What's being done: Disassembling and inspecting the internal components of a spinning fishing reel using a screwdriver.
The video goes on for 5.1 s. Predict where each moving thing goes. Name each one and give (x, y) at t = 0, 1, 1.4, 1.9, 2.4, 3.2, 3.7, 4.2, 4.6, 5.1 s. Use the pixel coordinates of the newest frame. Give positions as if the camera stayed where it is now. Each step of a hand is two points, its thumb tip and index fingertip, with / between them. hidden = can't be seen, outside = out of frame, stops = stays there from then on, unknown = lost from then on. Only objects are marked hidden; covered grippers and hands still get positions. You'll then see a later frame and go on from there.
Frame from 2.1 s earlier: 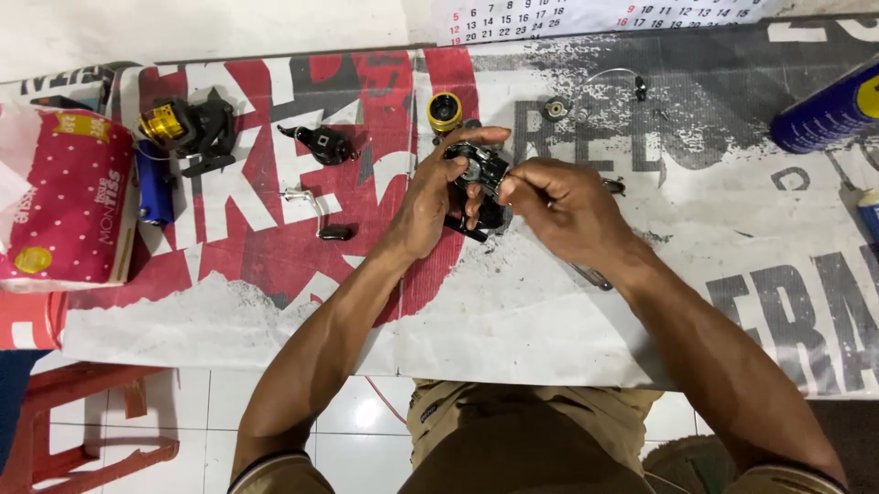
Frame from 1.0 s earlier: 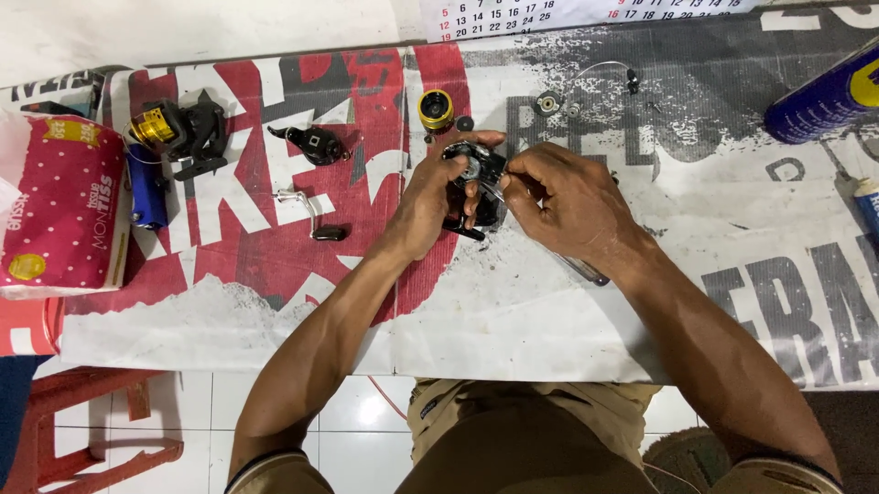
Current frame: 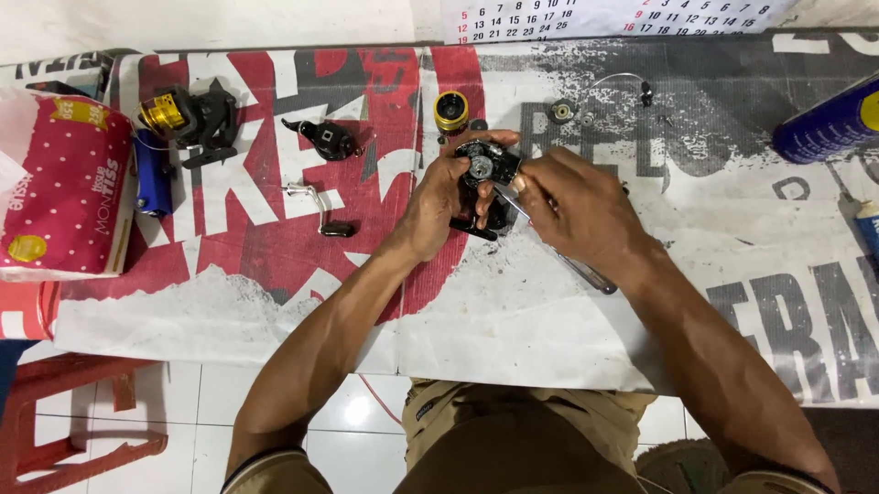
left hand: (462, 154)/(503, 130) (458, 155)/(501, 140) (462, 158)/(500, 136) (470, 181)/(514, 148) (469, 168)/(501, 144) (480, 156)/(507, 138) (474, 160)/(510, 138) (474, 168)/(505, 136) stops
right hand: (530, 180)/(523, 188) (516, 187)/(513, 210) (518, 189)/(521, 212) (526, 182)/(517, 205) (524, 182)/(520, 206) (538, 180)/(532, 195) (527, 177)/(523, 205) (526, 166)/(526, 201) (528, 168)/(529, 178) (528, 168)/(526, 194)

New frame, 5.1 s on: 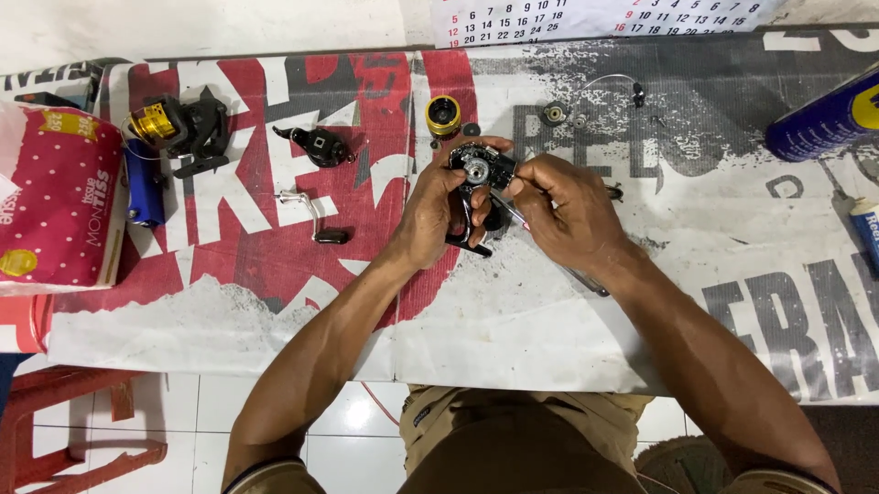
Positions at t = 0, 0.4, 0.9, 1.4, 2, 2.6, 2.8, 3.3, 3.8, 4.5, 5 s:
black spinning reel body with exposed gear: (479, 172) (479, 173) (479, 173) (490, 185) (494, 188) (490, 186) (489, 184) (491, 182) stops
left hand: (464, 175)/(503, 140) (465, 177)/(501, 139) (458, 169)/(497, 136) (454, 182)/(507, 152) (470, 192)/(509, 148) (452, 193)/(511, 159) (458, 189)/(509, 151) (464, 181)/(501, 135) (471, 185)/(499, 137) stops
right hand: (520, 173)/(519, 198) (522, 174)/(520, 191) (523, 181)/(530, 169) (496, 198)/(502, 180) (500, 194)/(512, 183) (496, 188)/(508, 178) (496, 189)/(508, 178) (493, 192)/(507, 176) (500, 190)/(515, 169) stops

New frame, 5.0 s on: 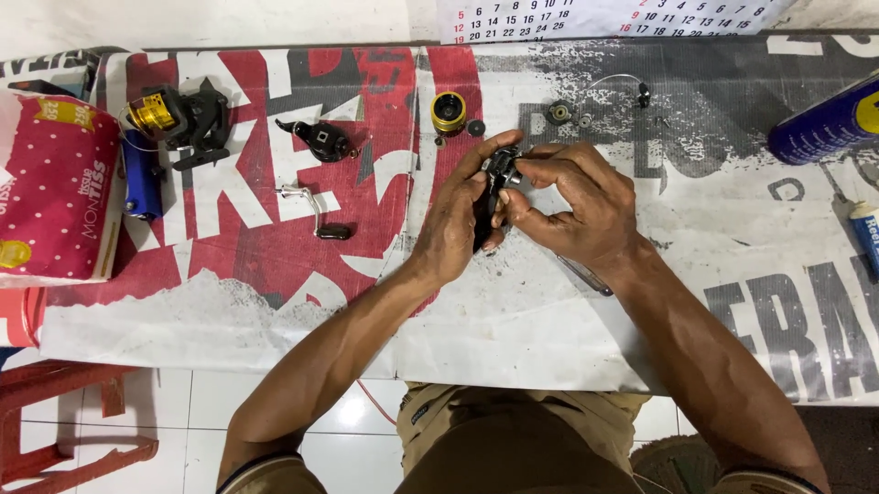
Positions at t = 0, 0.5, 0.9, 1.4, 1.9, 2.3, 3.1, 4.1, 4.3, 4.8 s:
black spinning reel body with exposed gear: (496, 174) (494, 170) (494, 171) (498, 172) (495, 171) (494, 177) (504, 177) (508, 175) (512, 175) (517, 180)
left hand: (481, 181)/(513, 133) (478, 175)/(512, 131) (478, 176)/(514, 134) (481, 177)/(517, 135) (476, 171)/(515, 134) (457, 172)/(501, 182) (478, 165)/(519, 139) (497, 197)/(511, 136) (505, 197)/(518, 131) (507, 202)/(523, 137)
right hand: (509, 187)/(523, 165) (509, 182)/(515, 158) (508, 180)/(514, 155) (508, 182)/(518, 158) (507, 184)/(498, 179) (511, 188)/(515, 161) (506, 186)/(520, 167) (516, 179)/(538, 156) (513, 179)/(536, 165) (521, 185)/(540, 174)

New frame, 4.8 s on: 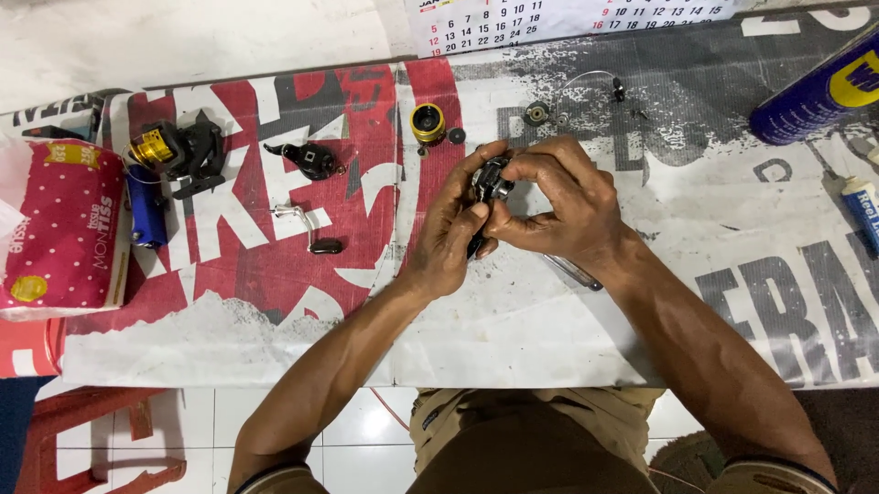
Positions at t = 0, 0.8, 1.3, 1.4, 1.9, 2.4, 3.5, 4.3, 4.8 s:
black spinning reel body with exposed gear: (489, 184) (474, 170) (435, 145) (438, 146) (456, 153) (467, 163) (483, 179) (479, 181) (475, 175)
left hand: (480, 206)/(493, 142) (456, 187)/(476, 135) (404, 152)/(428, 165) (409, 152)/(442, 142) (434, 154)/(450, 163) (446, 168)/(481, 130) (481, 202)/(488, 136) (482, 205)/(486, 134) (476, 204)/(480, 129)
right hand: (493, 189)/(510, 177) (505, 178)/(510, 155) (537, 167)/(521, 148) (533, 176)/(512, 159) (545, 170)/(523, 170) (502, 176)/(517, 147) (487, 191)/(505, 176) (484, 193)/(504, 174) (480, 185)/(497, 166)

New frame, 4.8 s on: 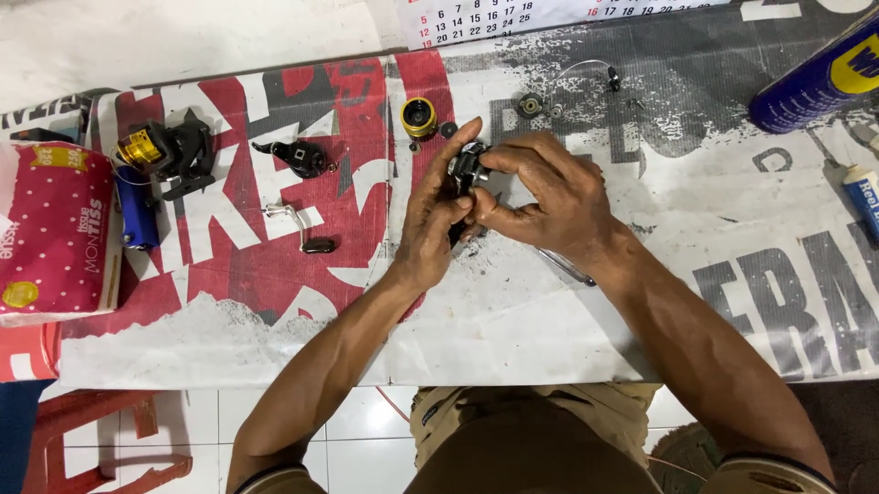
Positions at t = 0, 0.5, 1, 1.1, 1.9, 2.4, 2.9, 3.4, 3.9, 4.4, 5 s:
black spinning reel body with exposed gear: (464, 172) (467, 170) (468, 168) (467, 167) (464, 164) (455, 180) (439, 187) (415, 181) (434, 185) (445, 189) (443, 188)
left hand: (466, 201)/(469, 124) (450, 186)/(467, 126) (451, 179)/(472, 126) (451, 172)/(470, 121) (448, 173)/(463, 113) (443, 190)/(448, 120) (447, 207)/(447, 138) (414, 201)/(440, 146) (401, 176)/(459, 147) (416, 173)/(460, 155) (409, 173)/(457, 155)
right hand: (470, 183)/(486, 162) (473, 189)/(491, 168) (474, 181)/(491, 159) (475, 177)/(490, 156) (482, 179)/(485, 151) (483, 201)/(489, 164) (475, 212)/(488, 183) (480, 215)/(480, 199) (481, 177)/(472, 171) (486, 182)/(477, 176) (491, 180)/(482, 177)

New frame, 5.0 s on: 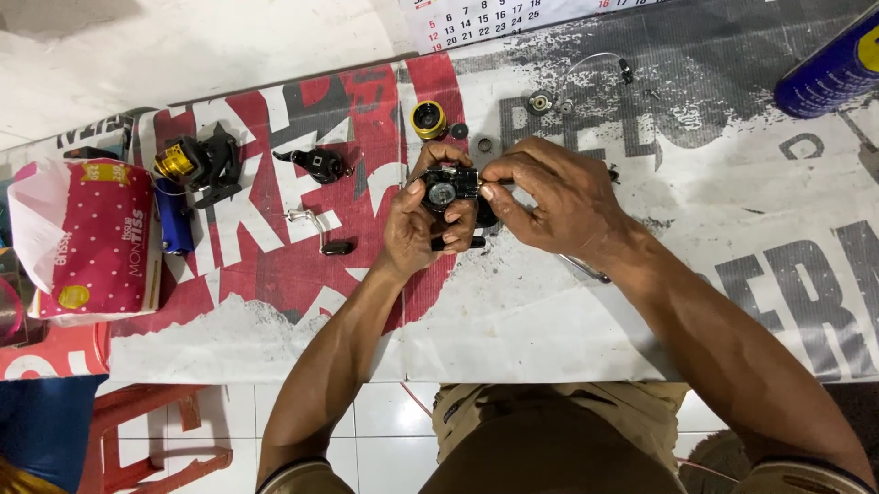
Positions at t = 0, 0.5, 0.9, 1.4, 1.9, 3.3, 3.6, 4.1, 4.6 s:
black spinning reel body with exposed gear: (448, 189) (448, 186) (465, 178) (469, 177) (464, 182) (461, 179) (452, 172) (455, 174) (462, 178)
left hand: (414, 176)/(463, 155) (410, 178)/(463, 151) (439, 186)/(458, 147) (447, 188)/(457, 146) (427, 165)/(478, 158) (429, 177)/(461, 141) (435, 180)/(458, 141) (441, 173)/(463, 139) (454, 183)/(471, 148)
right hand: (492, 180)/(484, 177) (474, 207)/(473, 184) (476, 195)/(475, 171) (478, 193)/(486, 175) (473, 189)/(467, 169) (469, 188)/(468, 165) (503, 169)/(497, 139) (489, 174)/(486, 151) (489, 174)/(487, 154)

